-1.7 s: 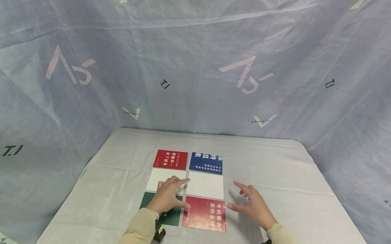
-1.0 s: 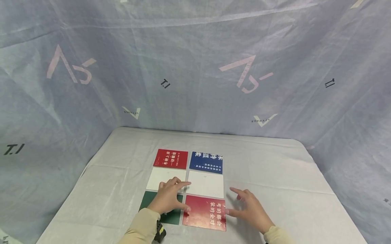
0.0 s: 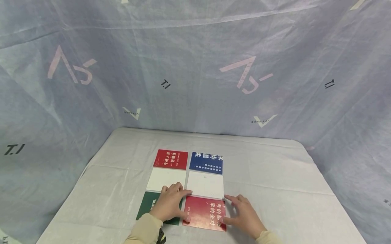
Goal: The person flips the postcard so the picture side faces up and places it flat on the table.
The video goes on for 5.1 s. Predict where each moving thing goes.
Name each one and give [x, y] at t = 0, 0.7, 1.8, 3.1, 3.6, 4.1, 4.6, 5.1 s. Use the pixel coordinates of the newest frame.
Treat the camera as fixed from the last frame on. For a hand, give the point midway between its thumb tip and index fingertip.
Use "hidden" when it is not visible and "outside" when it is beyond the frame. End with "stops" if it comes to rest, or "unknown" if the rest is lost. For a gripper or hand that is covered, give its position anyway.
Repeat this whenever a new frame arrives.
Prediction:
red postcard with white back: [205, 213] [205, 213] [205, 213] [206, 212] [205, 214] [205, 213] [207, 206] [211, 196]
left hand: [193, 208] [192, 210] [190, 208] [188, 215] [188, 217] [187, 218] [189, 211] [192, 201]
right hand: [223, 210] [221, 212] [221, 213] [224, 220] [223, 220] [224, 221] [226, 214] [230, 205]

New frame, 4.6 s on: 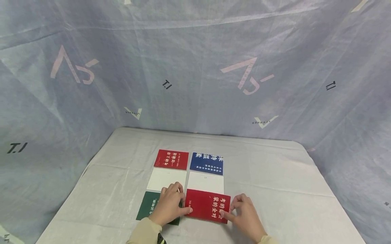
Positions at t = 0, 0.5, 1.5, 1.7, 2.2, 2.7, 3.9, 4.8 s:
red postcard with white back: [207, 207] [211, 197] [214, 185] [215, 187] [215, 188] [213, 191] [214, 185] [219, 185]
left hand: [189, 211] [192, 201] [195, 187] [196, 188] [195, 189] [191, 185] [197, 187] [201, 187]
right hand: [226, 215] [230, 205] [240, 191] [239, 189] [234, 189] [234, 193] [235, 189] [237, 189]

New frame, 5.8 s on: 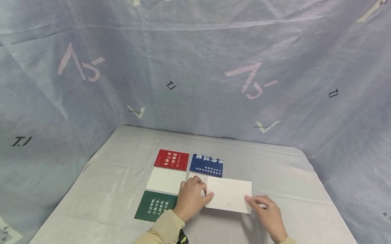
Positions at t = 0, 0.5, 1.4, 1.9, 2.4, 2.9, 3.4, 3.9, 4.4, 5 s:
red postcard with white back: [229, 195] [236, 200] [252, 209] [262, 216] [266, 223] [268, 226] [266, 226] stops
left hand: [210, 196] [216, 202] [231, 212] [239, 219] [244, 224] [245, 225] [245, 226] [244, 225] [239, 219] [231, 211]
right hand: [247, 199] [255, 204] [271, 212] [281, 219] [286, 229] unknown

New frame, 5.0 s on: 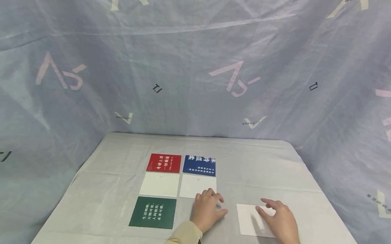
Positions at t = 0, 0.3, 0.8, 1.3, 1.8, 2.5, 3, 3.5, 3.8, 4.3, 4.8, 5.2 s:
left hand: [225, 208] [221, 205] [215, 204] [206, 200] [197, 199] [184, 199] [175, 200] [167, 199] [160, 199] [152, 201] [144, 204] [144, 207]
right hand: [260, 206] [254, 203] [244, 201] [232, 198] [224, 197] [211, 199] [203, 201] [193, 203] [187, 204] [179, 207] [175, 209] [174, 210]

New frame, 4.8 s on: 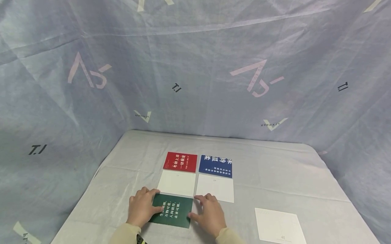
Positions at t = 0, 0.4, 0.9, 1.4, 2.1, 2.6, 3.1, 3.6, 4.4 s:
green postcard with white back: [171, 211] [171, 211] [171, 210] [170, 211] [171, 210] [170, 210] [172, 206] [179, 203] [190, 199]
left hand: [161, 202] [160, 204] [161, 204] [160, 204] [158, 207] [156, 212] [157, 209] [163, 207] [172, 202]
right hand: [192, 208] [190, 209] [188, 210] [189, 210] [189, 213] [189, 218] [191, 214] [198, 211] [208, 207]

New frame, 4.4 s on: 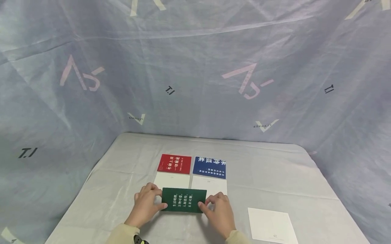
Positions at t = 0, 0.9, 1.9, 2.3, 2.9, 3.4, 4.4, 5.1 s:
green postcard with white back: [183, 200] [194, 196] [199, 200] [201, 199] [203, 200] [209, 201] [220, 208] [225, 214]
left hand: [165, 203] [175, 199] [176, 194] [178, 196] [187, 200] [192, 202] [202, 210] [208, 215]
right hand: [202, 208] [214, 195] [219, 202] [221, 201] [223, 205] [228, 207] [239, 214] [245, 221]

